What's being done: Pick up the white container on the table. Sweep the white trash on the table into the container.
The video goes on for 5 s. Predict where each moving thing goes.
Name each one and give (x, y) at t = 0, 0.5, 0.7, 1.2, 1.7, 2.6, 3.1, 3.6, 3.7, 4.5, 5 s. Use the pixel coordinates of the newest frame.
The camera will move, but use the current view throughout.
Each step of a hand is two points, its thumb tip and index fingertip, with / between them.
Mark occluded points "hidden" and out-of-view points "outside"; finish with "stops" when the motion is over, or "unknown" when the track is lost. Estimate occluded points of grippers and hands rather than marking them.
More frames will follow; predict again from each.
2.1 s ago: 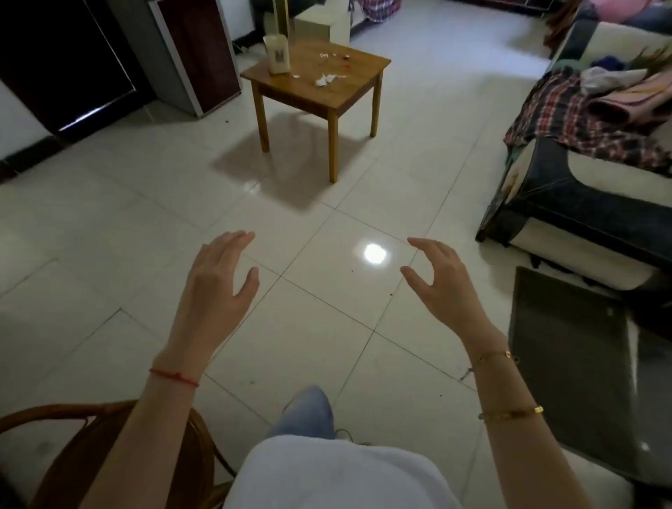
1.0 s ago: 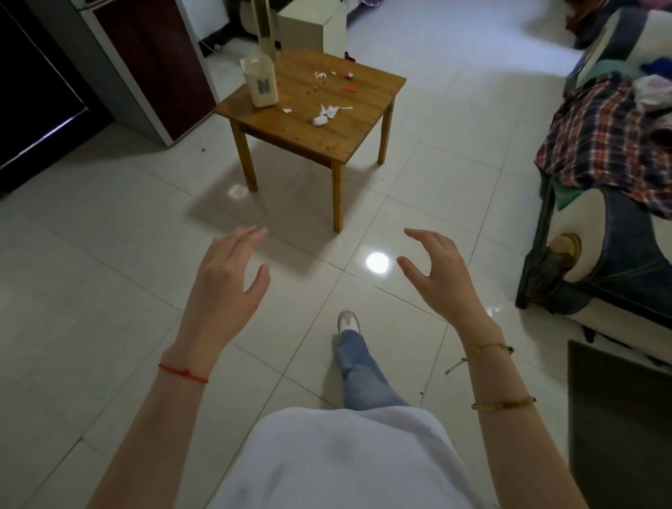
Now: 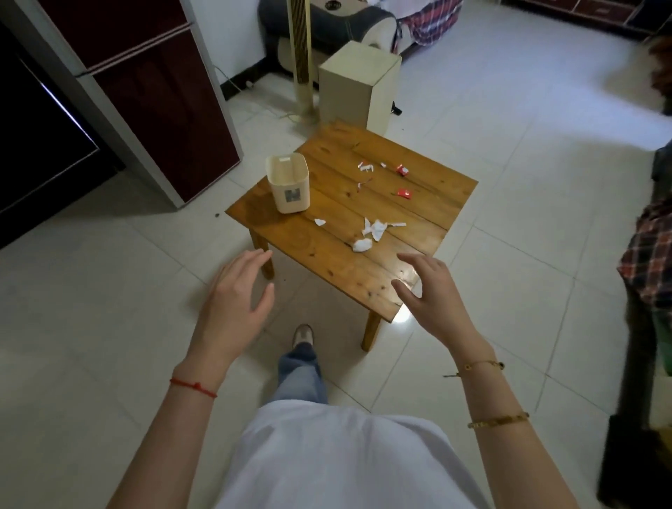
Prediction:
white plastic container: (289, 183) (289, 183) (289, 183) (287, 182) (288, 190) (326, 234) (322, 242) (311, 274) (308, 281) (304, 300) (314, 306)
left hand: (270, 286)/(268, 252) (264, 155)/(267, 137) (270, 154)/(270, 140) (279, 173)/(266, 168) (275, 185)/(266, 175) (307, 223)/(303, 214) (305, 238)/(305, 226) (288, 267)/(289, 257) (285, 275)/(286, 264) (281, 292)/(283, 282) (293, 294)/(295, 286)
right hand: (394, 281)/(398, 257) (359, 176)/(365, 164) (356, 172)/(363, 161) (346, 178)/(351, 172) (344, 200)/(349, 197) (371, 231)/(377, 224) (367, 229)/(375, 219) (360, 242)/(367, 230) (357, 245)/(364, 233) (344, 254)/(351, 239) (338, 257)/(340, 242)

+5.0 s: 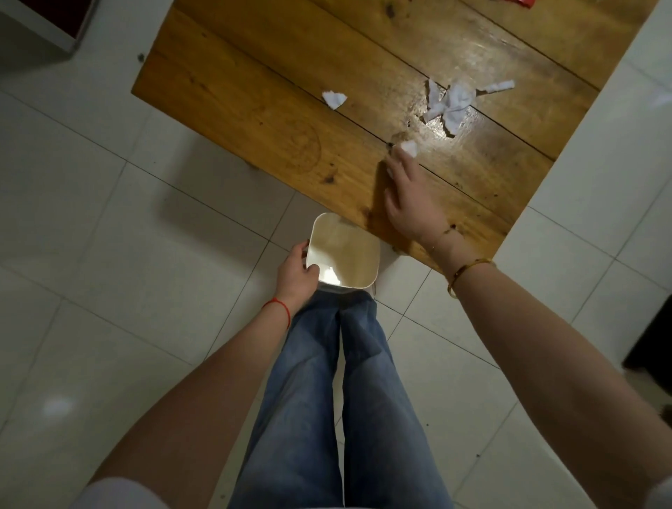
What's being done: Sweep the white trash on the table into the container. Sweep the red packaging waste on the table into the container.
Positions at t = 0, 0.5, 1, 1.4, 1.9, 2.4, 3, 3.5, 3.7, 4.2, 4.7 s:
white plastic container: (343, 253) (346, 247) (331, 247) (331, 236) (332, 243) (360, 255) (367, 271) (380, 300) (389, 320) (506, 401) outside
crumpled white paper piece: (406, 149) (367, 158) (339, 199) hidden hidden hidden hidden hidden hidden hidden hidden
small white paper scrap: (334, 100) (334, 100) (334, 100) (332, 98) (320, 202) hidden hidden hidden hidden hidden hidden
bunch of torn white paper: (453, 106) (453, 106) (453, 106) (453, 106) (453, 106) (455, 97) (377, 235) (375, 305) stops
left hand: (312, 267)/(311, 242) (315, 258)/(313, 233) (306, 252)/(303, 228) (300, 248)/(295, 224) (306, 245)/(300, 224) (333, 257)/(325, 238) (353, 269)/(343, 249) (354, 309)/(348, 285) (360, 328)/(355, 298) (480, 397)/(460, 345) outside
right hand: (388, 190)/(388, 154) (381, 194)/(377, 156) (349, 236)/(329, 215) (347, 134)/(342, 97) (343, 224)/(324, 201) (438, 132)/(451, 98) (393, 270)/(383, 243) (412, 315)/(406, 290) (433, 347)/(436, 318) (610, 470)/(621, 429) outside

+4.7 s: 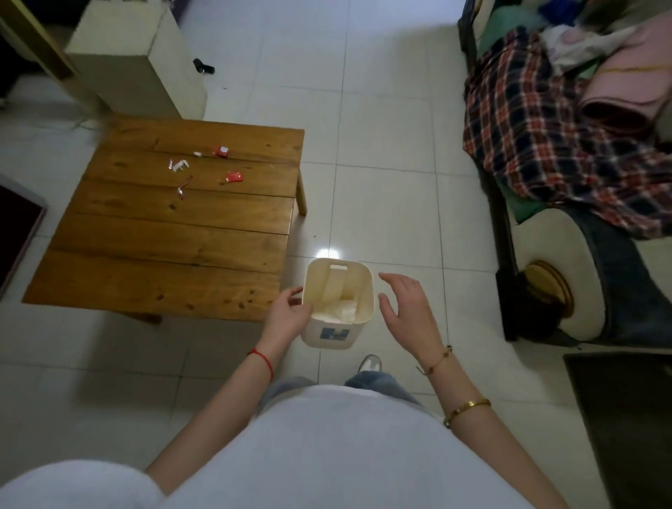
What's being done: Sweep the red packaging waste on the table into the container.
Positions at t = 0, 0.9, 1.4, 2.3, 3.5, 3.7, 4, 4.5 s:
white plastic container: (337, 301) (366, 178) (328, 159) (313, 197) (313, 182) (312, 180) (310, 178) (316, 186)
red square wrapper: (233, 176) (233, 176) (233, 176) (229, 180) (319, 213) stops
red and white wrapper: (222, 152) (222, 152) (222, 152) (222, 152) (222, 152) (215, 149) (224, 161) (298, 188)
left hand: (311, 302)/(301, 285) (349, 182)/(334, 177) (320, 170)/(304, 172) (319, 208)/(306, 216) (314, 191)/(305, 198) (313, 190)/(304, 193) (312, 189)/(301, 191) (315, 190)/(306, 198)
right hand: (383, 295)/(382, 276) (392, 145)/(385, 137) (328, 106)/(318, 104) (252, 161)/(232, 158) (246, 152)/(229, 146) (235, 151)/(218, 145) (247, 157)/(230, 154) (312, 173)/(304, 180)

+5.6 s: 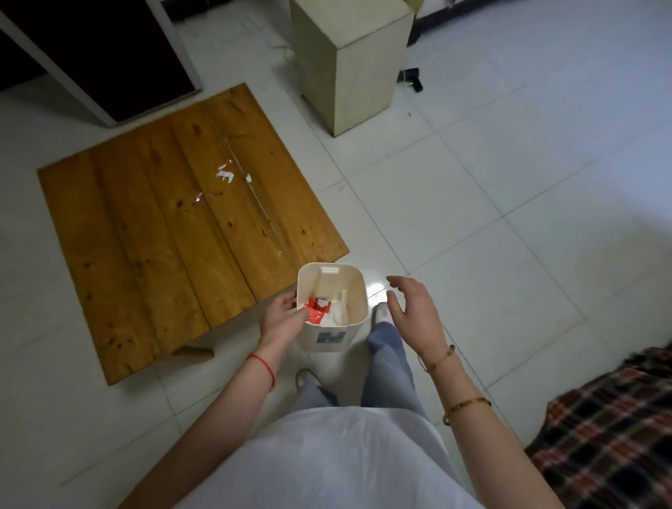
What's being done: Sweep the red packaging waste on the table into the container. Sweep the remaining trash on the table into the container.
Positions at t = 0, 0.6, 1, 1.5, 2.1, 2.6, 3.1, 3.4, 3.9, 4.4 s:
white plastic container: (332, 304) (458, 200) (452, 138) (381, 58) (326, 74) (316, 103) (307, 140) (303, 144) stops
tiny white paper scrap: (249, 178) (249, 178) (249, 178) (249, 178) (249, 178) (249, 178) (245, 179) (263, 179) hidden hidden
white and red torn scraps: (225, 173) (225, 173) (225, 173) (225, 173) (225, 173) (225, 173) (225, 173) (225, 173) (225, 173) (262, 173)
left hand: (314, 308)/(294, 293) (437, 204)/(420, 192) (434, 144)/(415, 138) (373, 63)/(355, 68) (327, 73)/(322, 101) (322, 108)/(322, 128) (316, 145)/(314, 160) (309, 149)/(309, 163) (304, 148)/(306, 164) (302, 148)/(305, 164)
right hand: (390, 291)/(388, 279) (523, 184)/(514, 176) (505, 108)/(495, 104) (409, 1)/(399, 2) (294, 14)/(287, 22) (249, 76)/(235, 86) (253, 152)/(240, 165) (269, 153)/(260, 167) (247, 145)/(238, 157) (266, 149)/(258, 163)

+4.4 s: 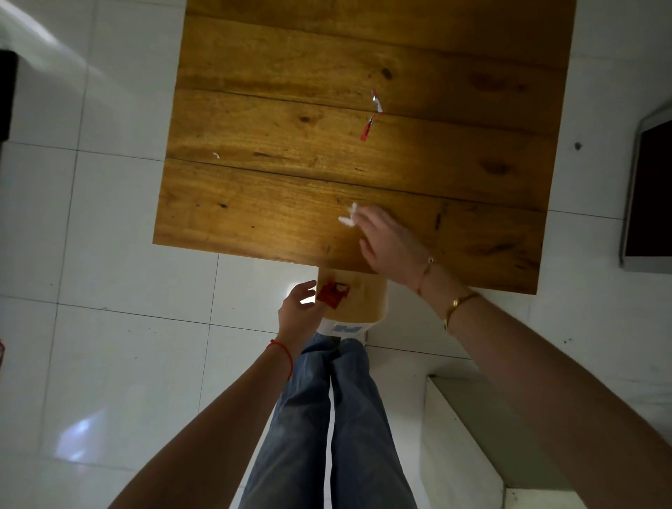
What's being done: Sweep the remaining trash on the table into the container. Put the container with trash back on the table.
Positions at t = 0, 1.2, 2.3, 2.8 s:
white plastic container: (351, 300) (344, 296) (333, 311) (300, 226)
white and red torn scraps: (350, 216) (332, 295) stops
thin red wrapper strip: (372, 114) (351, 163) (342, 327) (342, 327)
left hand: (331, 293)/(317, 283) (323, 283)/(310, 277) (306, 326)/(291, 308) (252, 246)/(244, 221)
right hand: (364, 238)/(353, 213) (357, 179)/(352, 151) (371, 314)/(376, 283) (349, 228)/(357, 185)

